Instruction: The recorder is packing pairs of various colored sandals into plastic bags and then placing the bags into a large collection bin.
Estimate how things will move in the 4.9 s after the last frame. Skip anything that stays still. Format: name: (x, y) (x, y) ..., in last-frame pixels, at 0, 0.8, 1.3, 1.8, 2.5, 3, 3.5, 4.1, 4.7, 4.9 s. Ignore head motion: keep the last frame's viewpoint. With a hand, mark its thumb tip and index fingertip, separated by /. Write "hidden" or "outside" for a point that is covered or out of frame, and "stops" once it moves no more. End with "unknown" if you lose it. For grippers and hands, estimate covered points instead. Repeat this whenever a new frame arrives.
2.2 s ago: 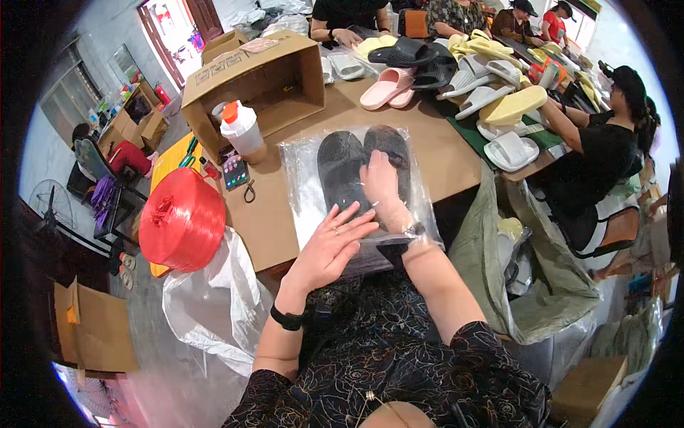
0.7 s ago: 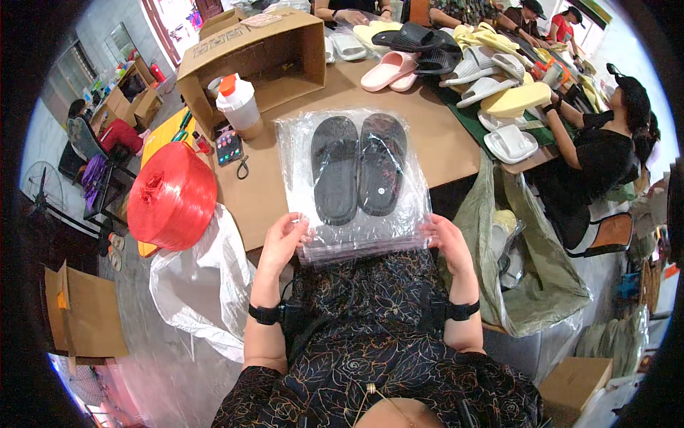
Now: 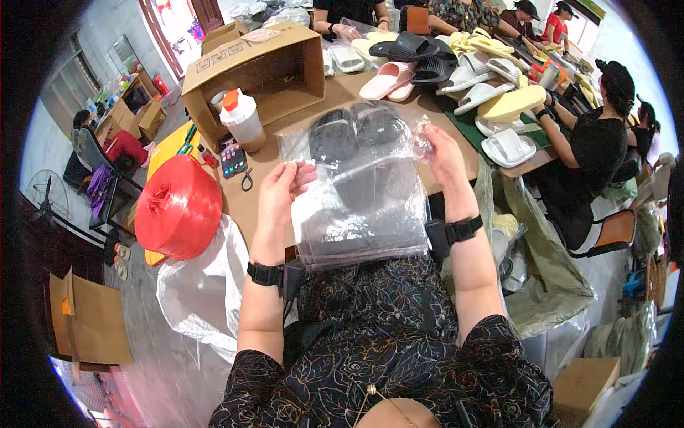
pair of black sandals: (358, 134) (354, 170) (355, 167) (346, 162) (347, 161) (347, 161) (341, 156) (357, 157) (520, 208) (526, 252)
clear plastic bag: (356, 148) (352, 178) (354, 174) (347, 170) (350, 167) (347, 167) (342, 161) (357, 161) (520, 209) (524, 251)
left hand: (293, 167)/(303, 168) (306, 225)/(308, 226) (300, 216)/(306, 212) (306, 223)/(308, 217) (346, 238)/(334, 203) (346, 240)/(323, 201) (346, 242)/(323, 203) (348, 242)/(320, 204) stops
right hand: (428, 127)/(419, 129) (426, 209)/(423, 207) (434, 189)/(429, 187) (424, 190)/(423, 187) (363, 230)/(370, 195) (403, 187)/(421, 170) (334, 155)/(359, 145) (359, 148)/(364, 148) (520, 215)/(519, 212) (529, 255)/(528, 248)

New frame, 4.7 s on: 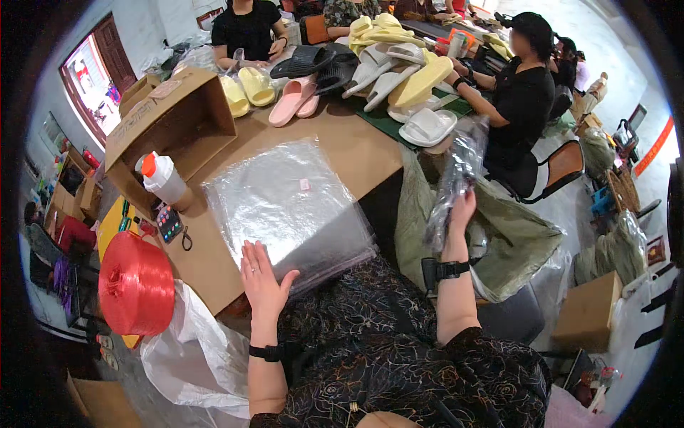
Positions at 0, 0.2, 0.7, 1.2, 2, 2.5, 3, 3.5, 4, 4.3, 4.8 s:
pair of black sandals: (457, 180) (479, 218) (478, 222) stops
clear plastic bag: (457, 182) (477, 218) (478, 222) stops
pair of white sandals: (427, 124) (427, 124) (427, 124) (426, 123) (353, 115) (294, 199) (305, 193) (329, 180) (395, 207) (409, 211) (374, 225)
clear plastic bag: (286, 212) (286, 212) (286, 212) (286, 212) (286, 212) (286, 212) (286, 212) (286, 212) (287, 207) (294, 200) (278, 204)
right hand: (460, 186)/(458, 183) (483, 220)/(481, 213) (473, 216)/(473, 214) (431, 135)/(443, 129) (372, 95)/(368, 94) (284, 219)/(277, 196) (312, 189)/(318, 167) (342, 176)/(349, 185) (403, 211)/(394, 208) (408, 218)/(402, 217) (382, 224)/(375, 229)

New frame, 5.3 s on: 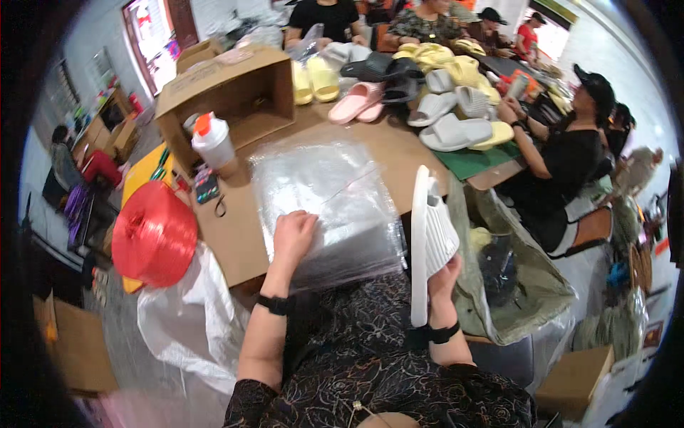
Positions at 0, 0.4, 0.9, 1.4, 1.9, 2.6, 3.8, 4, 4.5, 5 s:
pair of white sandals: (431, 241) (376, 257) (373, 257) (378, 260) (376, 265) (343, 202) (322, 193) stops
clear plastic bag: (323, 205) (309, 205) (309, 194) (314, 194) (313, 204) (326, 207) (320, 207) (318, 206) stops
left hand: (313, 217)/(310, 221) (321, 229)/(320, 224) (315, 247)/(314, 228) (312, 227)/(316, 218) (315, 222)/(317, 212) (352, 255)/(363, 237) (276, 276)/(281, 261) (279, 271)/(279, 265) (278, 239)/(275, 251) (311, 240)/(303, 219)
right hand: (429, 247)/(428, 240) (391, 263)/(396, 252) (384, 262)/(391, 262) (379, 269)/(387, 266) (383, 271)/(394, 271) (347, 203)/(358, 207) (392, 248)/(387, 241) (397, 234)/(393, 233) (394, 204)/(394, 207) (388, 207)/(391, 209)

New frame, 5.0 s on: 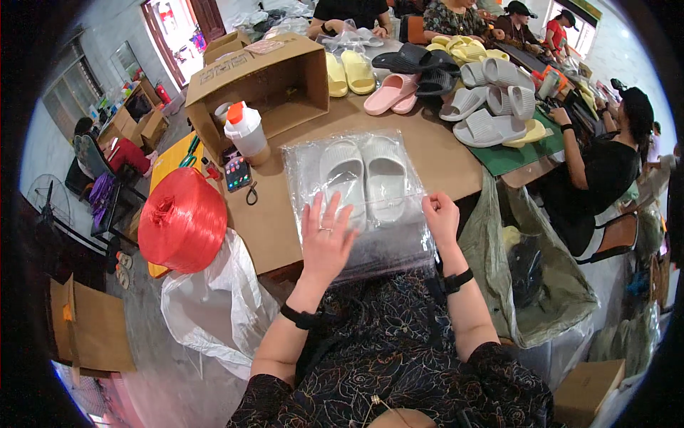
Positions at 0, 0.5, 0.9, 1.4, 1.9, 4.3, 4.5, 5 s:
pair of white sandals: (363, 182) (363, 182) (363, 182) (363, 182) (363, 182) (545, 265) (520, 272) (523, 271)
clear plastic bag: (357, 189) (357, 191) (356, 190) (356, 191) (356, 194) (541, 267) (520, 270) (526, 268)
left hand: (348, 228)/(341, 206) (362, 239)/(359, 209) (367, 243)/(359, 209) (363, 244)/(357, 212) (368, 244)/(359, 209) (357, 238)/(322, 197) (361, 238)/(325, 196) (361, 239)/(329, 202)
right hand: (426, 199)/(429, 202) (364, 239)/(360, 214) (412, 219)/(419, 198) (355, 247)/(354, 215) (420, 220)/(429, 202) (495, 264)/(497, 261) (508, 264)/(511, 259) (501, 190)/(506, 184)

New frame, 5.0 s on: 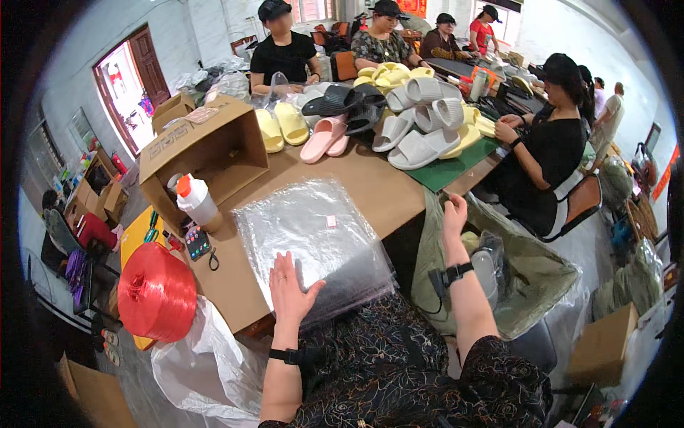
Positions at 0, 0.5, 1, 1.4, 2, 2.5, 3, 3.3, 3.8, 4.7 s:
pair of light gray sandals: (410, 140) (412, 142) (361, 160) (332, 218) (332, 217) (401, 233) (422, 254) (406, 263) stops
right hand: (448, 201)/(453, 194) (417, 157)/(430, 142) (358, 168)/(358, 167) (325, 242)/(333, 238) (339, 217)/(339, 205) (408, 233)/(406, 223) (431, 254)/(424, 248) (417, 257)/(410, 252) stops

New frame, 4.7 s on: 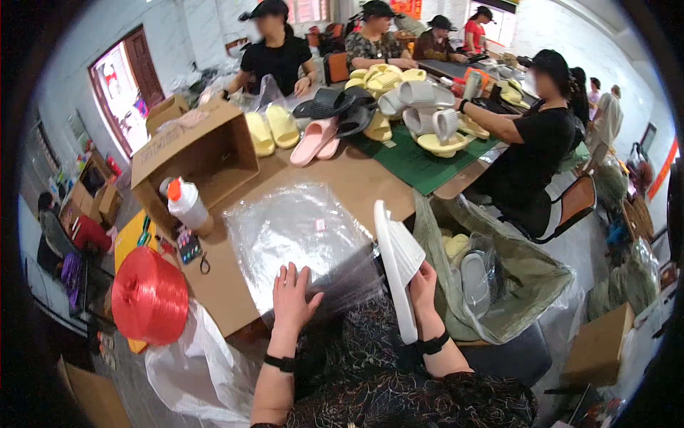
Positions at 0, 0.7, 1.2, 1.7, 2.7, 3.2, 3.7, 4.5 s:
pair of light gray sandals: (398, 265) (419, 255) (396, 266) (380, 276) (360, 281) (361, 293) (353, 287) (295, 233)
left hand: (320, 296)/(305, 268) (307, 276)/(304, 260) (319, 283)/(310, 269) (308, 275)/(308, 268) (312, 278)/(315, 263) (307, 278)/(306, 264) (329, 290)/(332, 273) (299, 291)/(303, 275)
right hand: (410, 262)/(405, 254) (425, 257)/(420, 247) (410, 263)/(410, 251) (394, 273)/(396, 260) (358, 279)/(366, 277) (361, 290)/(370, 288) (355, 280)/(364, 279) (298, 233)/(304, 215)

